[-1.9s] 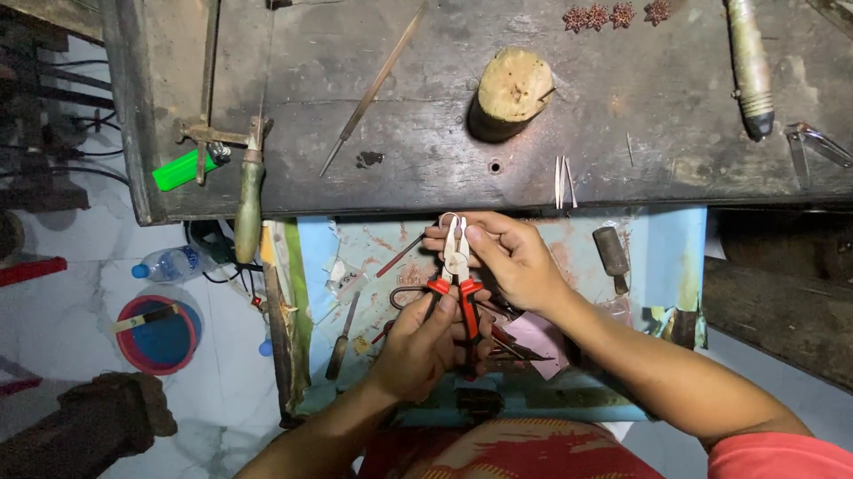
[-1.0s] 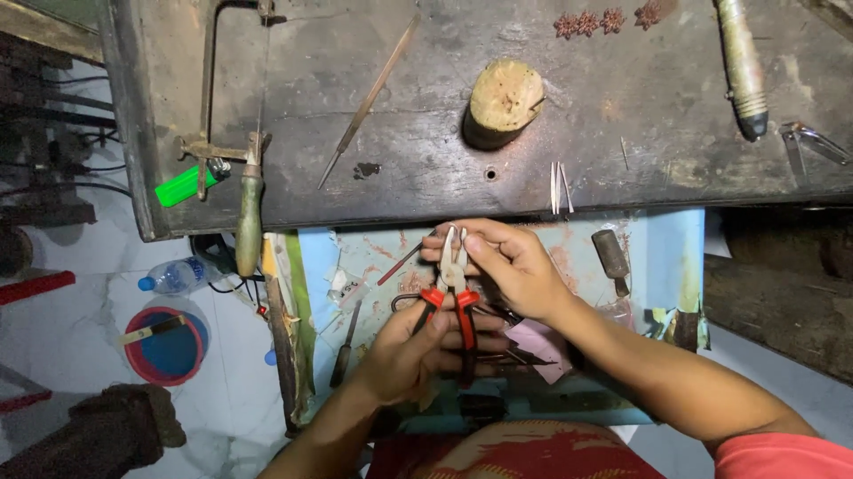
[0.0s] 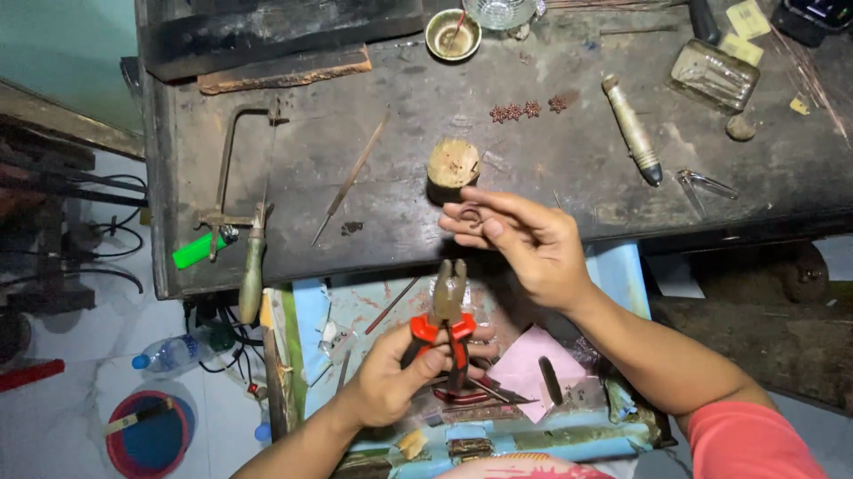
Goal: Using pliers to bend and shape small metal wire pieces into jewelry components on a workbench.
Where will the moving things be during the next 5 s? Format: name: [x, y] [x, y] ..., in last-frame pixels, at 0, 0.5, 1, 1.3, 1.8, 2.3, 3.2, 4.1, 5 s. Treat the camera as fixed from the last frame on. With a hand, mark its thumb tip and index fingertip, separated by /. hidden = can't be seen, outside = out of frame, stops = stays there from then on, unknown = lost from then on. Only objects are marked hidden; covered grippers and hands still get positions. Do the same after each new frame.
red and black handled combination pliers: [444, 322] [458, 330] [461, 327] [459, 322] [460, 321] [448, 299] [427, 259] [425, 260] [466, 312]
small copper wire ring: [471, 217] [478, 252] [473, 248] [472, 250] [472, 249] [453, 228] [426, 186] [427, 184] [471, 232]
left hand: [442, 358]/[472, 328] [455, 364]/[481, 350] [457, 361]/[496, 338] [454, 352]/[491, 328] [461, 349]/[492, 347] [452, 323]/[486, 314] [438, 259]/[456, 283] [438, 263]/[461, 282] [473, 339]/[505, 333]
right hand: [486, 227]/[464, 195] [487, 256]/[478, 246] [475, 240]/[467, 238] [472, 239]/[465, 239] [469, 239]/[461, 241] [468, 237]/[458, 204] [436, 240]/[436, 193] [435, 238]/[437, 193] [476, 226]/[471, 223]

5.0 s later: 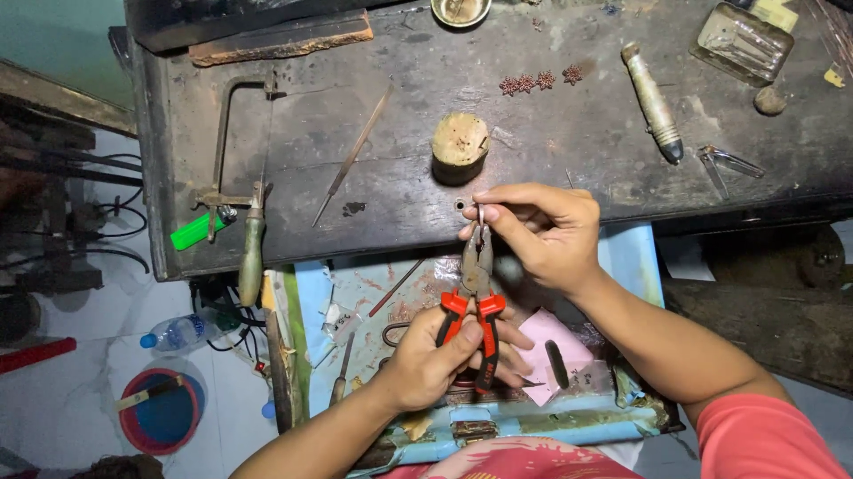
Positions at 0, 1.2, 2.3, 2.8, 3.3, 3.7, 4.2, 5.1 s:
red and black handled combination pliers: [473, 298] [471, 292] [433, 239] [434, 238] [435, 238] [435, 238] [435, 239] [452, 290]
small copper wire ring: [480, 214] [474, 215] [430, 163] [430, 162] [430, 162] [429, 162] [429, 163] [463, 201]
left hand: [480, 327]/[513, 319] [477, 321]/[512, 304] [458, 263]/[456, 279] [469, 273]/[461, 293] [468, 273]/[457, 293] [468, 273]/[459, 292] [466, 275]/[459, 294] [472, 328]/[488, 325]
right hand: [485, 208]/[479, 205] [480, 209]/[474, 206] [414, 217]/[410, 192] [420, 201]/[432, 218] [421, 198]/[435, 219] [422, 197]/[436, 220] [422, 196]/[436, 219] [475, 204]/[458, 180]

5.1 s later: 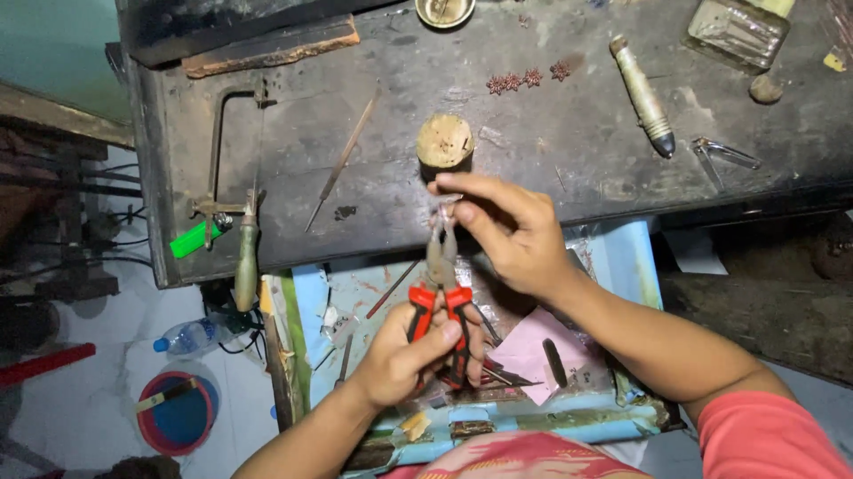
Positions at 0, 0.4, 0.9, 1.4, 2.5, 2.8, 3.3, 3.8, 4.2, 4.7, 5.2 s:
red and black handled combination pliers: [440, 291] [467, 311] [460, 305] [452, 298] [460, 301] [458, 296] [460, 289] [471, 247] [469, 236] stops
small copper wire ring: [446, 202] [466, 215] [464, 215] [468, 202] [465, 210] [461, 213] [461, 212] [477, 167] [473, 157] stops
left hand: [459, 329]/[477, 325] [469, 350]/[506, 311] [461, 344]/[496, 301] [459, 334]/[492, 305] [464, 339]/[501, 303] [463, 333]/[502, 300] [468, 322]/[506, 298] [478, 259]/[508, 275] [471, 242]/[505, 269] stops
right hand: [459, 205]/[441, 181] [472, 201]/[459, 202] [471, 201]/[458, 200] [479, 196]/[467, 185] [469, 202]/[461, 197] [464, 208]/[458, 202] [462, 207]/[457, 203] [488, 168]/[486, 155] [484, 159]/[483, 146] [484, 160]/[482, 150] [487, 173]/[485, 138]

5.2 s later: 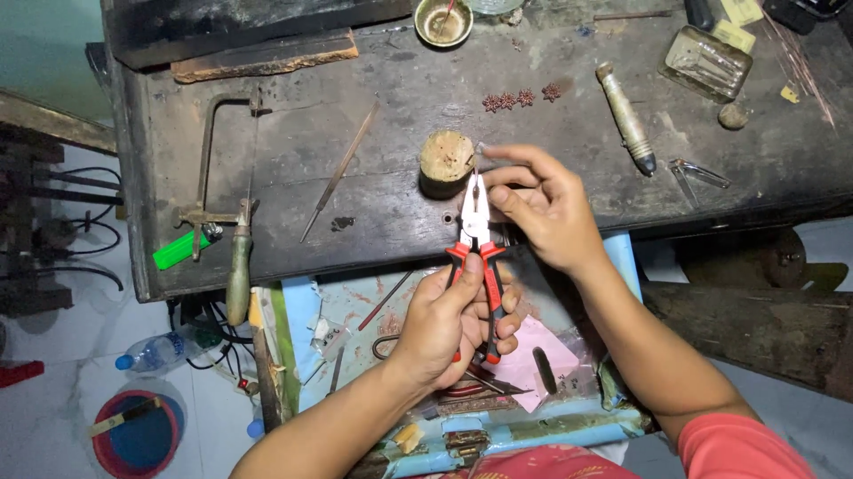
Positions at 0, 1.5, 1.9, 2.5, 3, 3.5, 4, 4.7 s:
red and black handled combination pliers: [475, 247] [480, 285] [482, 284] [477, 277] [472, 244] stops
small copper wire ring: [476, 170] [485, 205] [486, 203] [483, 198] [477, 168] stops
left hand: [479, 254]/[512, 278] [487, 302]/[515, 314] [490, 308]/[523, 296] [483, 295]/[510, 304] [475, 251]/[506, 276] [472, 254]/[505, 280] stops
right hand: [490, 187]/[487, 153] [490, 205]/[486, 197] [490, 200]/[490, 195] [488, 200]/[486, 191] [485, 188]/[484, 160] [476, 194]/[484, 180] [481, 179]/[485, 162] [477, 177]/[480, 174]

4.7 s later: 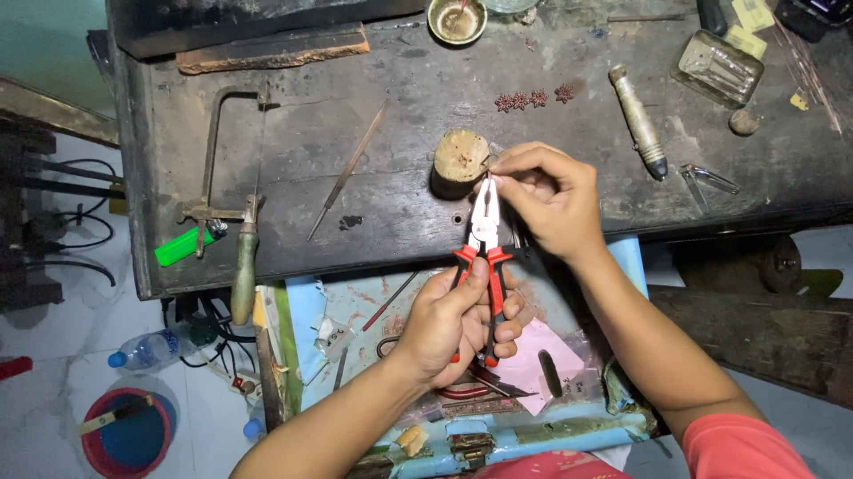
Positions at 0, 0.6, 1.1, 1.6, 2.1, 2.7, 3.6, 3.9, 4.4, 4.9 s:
red and black handled combination pliers: [482, 250] [483, 249] [486, 249] [483, 255] [490, 275] [493, 278] [497, 285] [493, 282] stops
small copper wire ring: [489, 173] [489, 171] [487, 172] [486, 174] [497, 194] [498, 187] [506, 193] [500, 185] [504, 185] [499, 192]
left hand: [485, 257]/[515, 285] [486, 255]/[516, 282] [490, 257]/[520, 282] [490, 263]/[517, 283] [499, 297]/[533, 288] [500, 300]/[539, 298] [504, 312]/[534, 298] [500, 308]/[534, 303] [499, 307]/[537, 307] [497, 305]/[530, 291]
right hand: [491, 177]/[494, 174] [490, 185]/[506, 182] [484, 184]/[504, 182] [484, 193]/[496, 183] [499, 188]/[502, 188] [502, 185]/[504, 176] [508, 186]/[508, 176] [510, 183]/[512, 178] [505, 201]/[525, 180] [504, 202]/[535, 176]

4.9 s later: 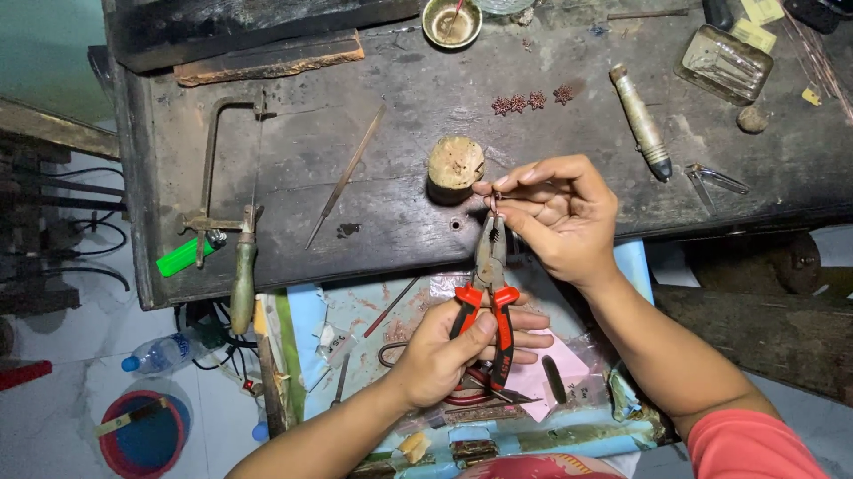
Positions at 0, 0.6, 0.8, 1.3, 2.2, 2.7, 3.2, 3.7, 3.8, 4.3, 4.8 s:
red and black handled combination pliers: [488, 293] [488, 300] [497, 306] [491, 301] [436, 262] [427, 254] [425, 256] [423, 253] [425, 255] [424, 255] [438, 272]
small copper wire ring: [494, 202] [501, 215] [510, 213] [502, 221] [430, 179] stops
left hand: [494, 318]/[529, 302] [497, 324]/[524, 327] [505, 337]/[543, 323] [499, 331]/[537, 319] [445, 275]/[474, 283] [435, 266]/[463, 280] [430, 270]/[459, 276] [430, 259]/[458, 280] [431, 260]/[457, 283] [434, 260]/[455, 286] [448, 291]/[479, 280]
right hand: [500, 212]/[530, 185] [507, 214]/[498, 202] [510, 207]/[504, 200] [502, 211]/[497, 209] [479, 205]/[487, 175] [435, 131]/[412, 164] [428, 136]/[410, 169] [429, 131]/[414, 175] [430, 127]/[415, 176] [425, 127]/[415, 174] [435, 157]/[421, 175]

